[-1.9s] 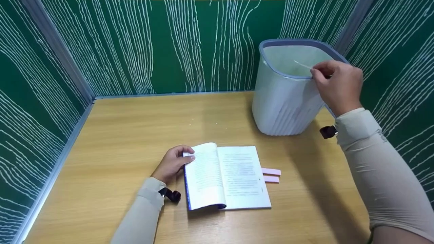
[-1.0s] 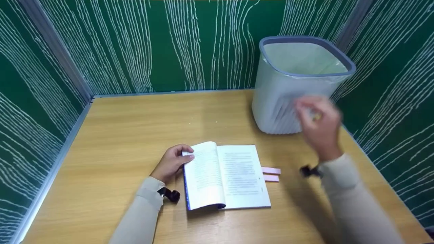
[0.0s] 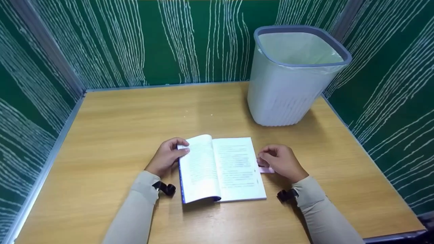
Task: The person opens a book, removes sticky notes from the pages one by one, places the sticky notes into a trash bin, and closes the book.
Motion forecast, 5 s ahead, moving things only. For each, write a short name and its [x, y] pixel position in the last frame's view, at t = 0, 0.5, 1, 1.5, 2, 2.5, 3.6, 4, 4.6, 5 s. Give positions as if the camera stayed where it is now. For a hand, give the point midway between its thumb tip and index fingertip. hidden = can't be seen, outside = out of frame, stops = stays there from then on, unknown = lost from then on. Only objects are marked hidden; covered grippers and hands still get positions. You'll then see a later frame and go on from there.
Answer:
green square sticky note: hidden hidden hidden [237, 185] [237, 185] [237, 185] [237, 185] [239, 183] [239, 176] [242, 169]
right hand: [267, 153] [268, 153] [265, 152] [240, 175] [238, 192] [235, 195] [242, 188] [242, 185] [246, 173] [253, 165]

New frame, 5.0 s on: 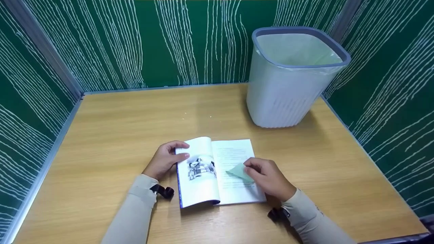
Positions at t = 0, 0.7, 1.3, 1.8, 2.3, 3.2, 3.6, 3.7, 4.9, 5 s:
green square sticky note: [240, 172] [247, 164] [249, 161] [250, 157] [248, 159] [260, 146] [263, 129] [263, 124] [290, 63] [295, 59]
right hand: [252, 168] [262, 156] [265, 153] [265, 154] [264, 153] [276, 145] [282, 131] [284, 126] [307, 75] [312, 70]

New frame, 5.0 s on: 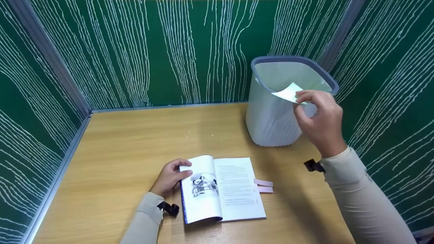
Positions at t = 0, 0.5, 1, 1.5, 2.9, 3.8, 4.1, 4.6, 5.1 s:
green square sticky note: [290, 94] [297, 88] [290, 89] hidden hidden hidden hidden hidden hidden
pink sticky tab: [264, 183] [264, 183] [264, 183] [264, 183] [258, 181] [257, 180] [258, 180] [259, 176] [262, 166]
right hand: [304, 101] [310, 93] [305, 92] [303, 98] [265, 179] [267, 180] [267, 178] [269, 173] [272, 165]

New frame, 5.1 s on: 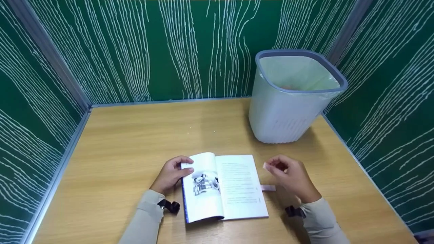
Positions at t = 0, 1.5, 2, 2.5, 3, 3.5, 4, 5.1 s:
pink sticky tab: [266, 165] [285, 99] [288, 90] [292, 84] [293, 82] [297, 86] stops
right hand: [275, 163] [296, 98] [299, 87] [303, 81] [304, 78] [305, 77] [303, 79] [274, 149]

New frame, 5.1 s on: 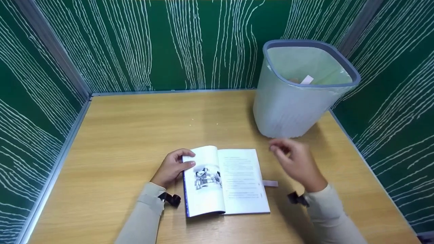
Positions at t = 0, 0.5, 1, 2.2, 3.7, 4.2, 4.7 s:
pink sticky tab: [270, 183] [270, 183] hidden [264, 181] [225, 167] [237, 163] [270, 175]
right hand: [279, 145] [274, 172] [272, 176] [274, 173] [226, 168] [240, 163] [271, 169]

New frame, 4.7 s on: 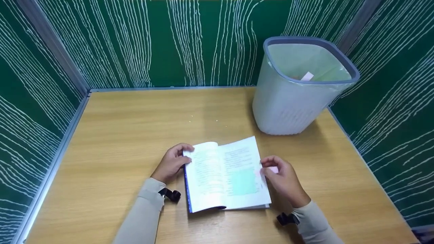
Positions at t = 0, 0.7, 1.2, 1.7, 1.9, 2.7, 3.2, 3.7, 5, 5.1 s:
pink sticky tab: [269, 171] [263, 177] hidden hidden hidden hidden hidden hidden [268, 180] [268, 180]
green square sticky note: [243, 182] [243, 182] [243, 182] [243, 185] [242, 185] [243, 185] [239, 177] [247, 160] [281, 102] [284, 97]
right hand: [270, 165] [259, 180] [254, 180] [252, 188] [252, 187] [250, 184] [252, 169] [258, 159] [295, 103] [298, 99]

